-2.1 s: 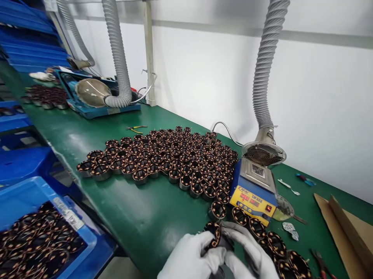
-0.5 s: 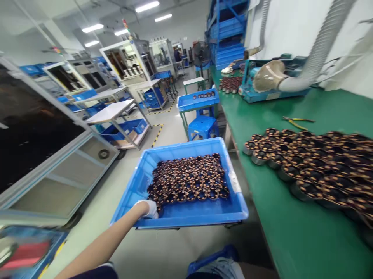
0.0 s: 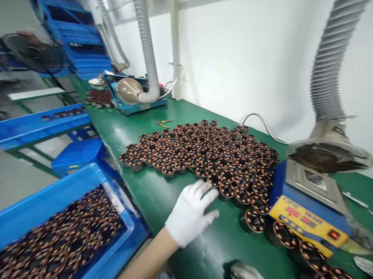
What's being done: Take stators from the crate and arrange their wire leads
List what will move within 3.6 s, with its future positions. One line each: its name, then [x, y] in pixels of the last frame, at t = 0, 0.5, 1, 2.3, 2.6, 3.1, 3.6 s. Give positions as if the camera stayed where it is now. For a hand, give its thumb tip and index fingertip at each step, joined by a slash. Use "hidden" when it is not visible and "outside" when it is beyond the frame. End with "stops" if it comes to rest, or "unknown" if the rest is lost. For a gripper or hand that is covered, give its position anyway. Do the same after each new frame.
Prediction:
copper-wound stator: [212, 184] [237, 246] [280, 271] [269, 271] [257, 270] [258, 271] [260, 273]
left hand: [217, 211]/[217, 191] [231, 275]/[232, 267] [259, 268]/[267, 268] [253, 247]/[249, 244] [249, 234]/[243, 219] [245, 243]/[240, 227] [257, 255]/[253, 239]

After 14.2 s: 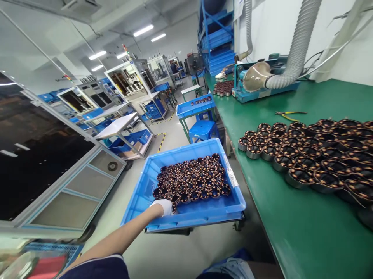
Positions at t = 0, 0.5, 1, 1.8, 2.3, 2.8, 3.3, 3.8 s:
left hand: [175, 214]/[170, 213] [303, 243]/[296, 225] outside unknown

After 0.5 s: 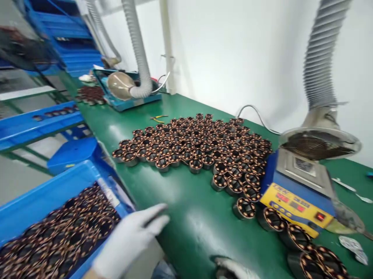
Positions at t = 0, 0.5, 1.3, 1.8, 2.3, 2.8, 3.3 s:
copper-wound stator: [219, 182] [224, 228] [259, 262] [262, 263] [264, 269] [248, 263] [248, 261]
left hand: [163, 218]/[164, 206] [227, 246]/[225, 234] [239, 219]/[240, 223] [244, 269]/[236, 222] [240, 218]/[237, 223] [228, 218]/[225, 205] [239, 230]/[234, 218]

